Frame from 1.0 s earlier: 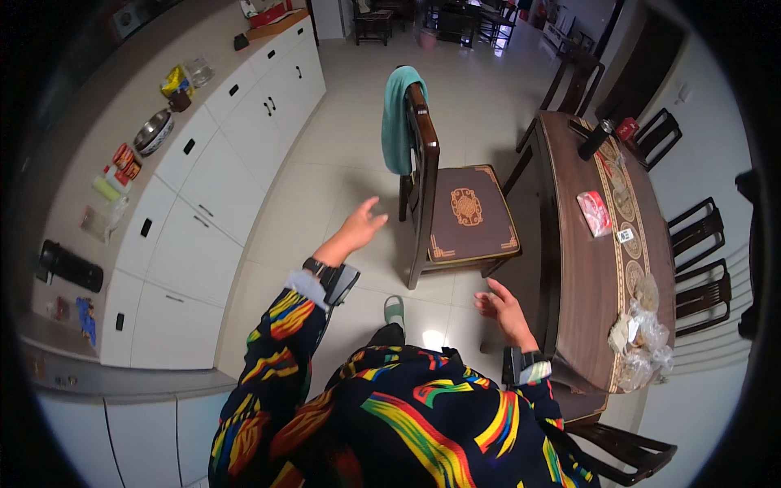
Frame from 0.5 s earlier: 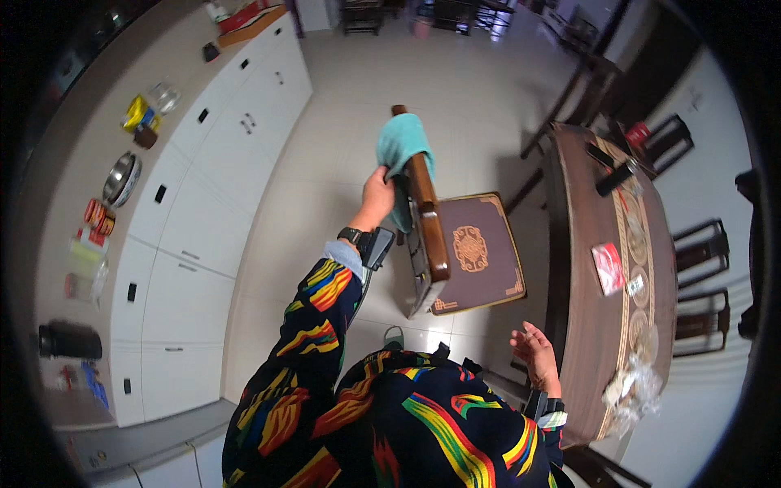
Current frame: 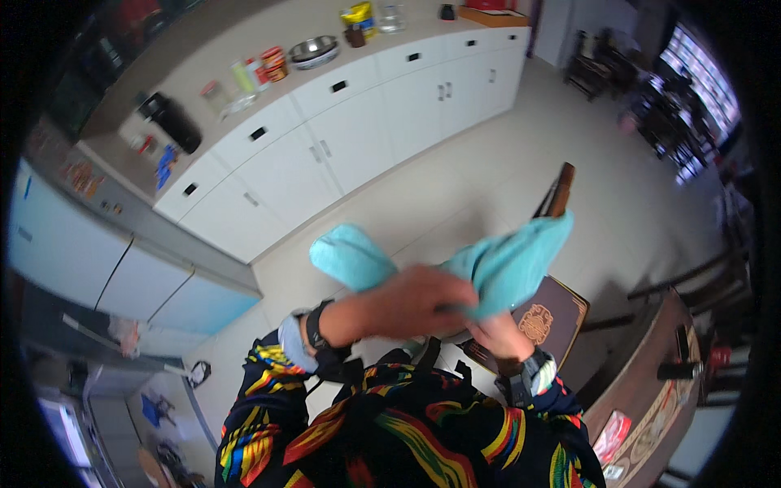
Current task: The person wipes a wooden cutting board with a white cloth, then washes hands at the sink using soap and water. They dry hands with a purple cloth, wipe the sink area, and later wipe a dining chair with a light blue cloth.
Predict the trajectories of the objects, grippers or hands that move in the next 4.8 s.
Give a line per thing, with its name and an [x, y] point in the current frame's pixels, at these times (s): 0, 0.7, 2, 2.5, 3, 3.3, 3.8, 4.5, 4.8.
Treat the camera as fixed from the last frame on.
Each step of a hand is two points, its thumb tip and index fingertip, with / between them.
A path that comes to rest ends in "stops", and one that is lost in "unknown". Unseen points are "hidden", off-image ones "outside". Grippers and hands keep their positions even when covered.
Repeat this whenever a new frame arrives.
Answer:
light blue cloth: [488, 271] [369, 356] [205, 317] [222, 311] [236, 336] [235, 305] [219, 366] [226, 351] [181, 350]
left hand: [461, 320]/[471, 303] [359, 349]/[365, 327] [173, 245]/[182, 214] [256, 285]/[252, 261] [263, 332]/[261, 319] [284, 325]/[265, 277] [241, 295]/[277, 291] [213, 296]/[227, 282] [162, 293]/[164, 279]
right hand: [466, 295]/[450, 266] [316, 289]/[312, 279] [250, 319]/[245, 307] [243, 323]/[235, 310] [254, 326]/[241, 303] [294, 324]/[284, 317] [243, 325]/[243, 335] [264, 288]/[250, 287] [278, 276]/[272, 282]

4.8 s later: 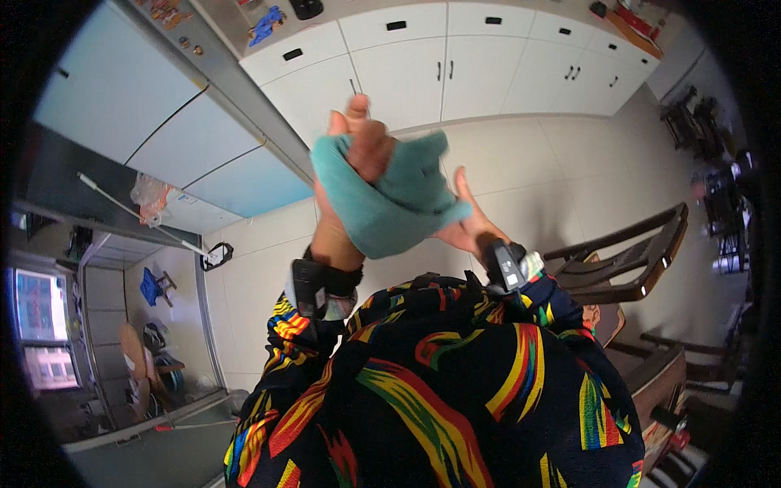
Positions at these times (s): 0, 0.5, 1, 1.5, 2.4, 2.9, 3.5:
light blue cloth: [390, 201] [468, 200] [460, 156] [474, 163] [469, 149] [499, 185] [663, 211]
left hand: [329, 123]/[362, 102] [369, 135]/[422, 127] [465, 157]/[489, 152] [480, 180]/[486, 157] [450, 120]/[479, 122] [486, 177]/[490, 161] [563, 270]/[581, 257]
right hand: [452, 168]/[424, 173] [508, 133]/[469, 121] [520, 106]/[475, 89] [495, 144]/[480, 120] [471, 170]/[493, 125] [524, 166]/[515, 153] [675, 194]/[684, 189]

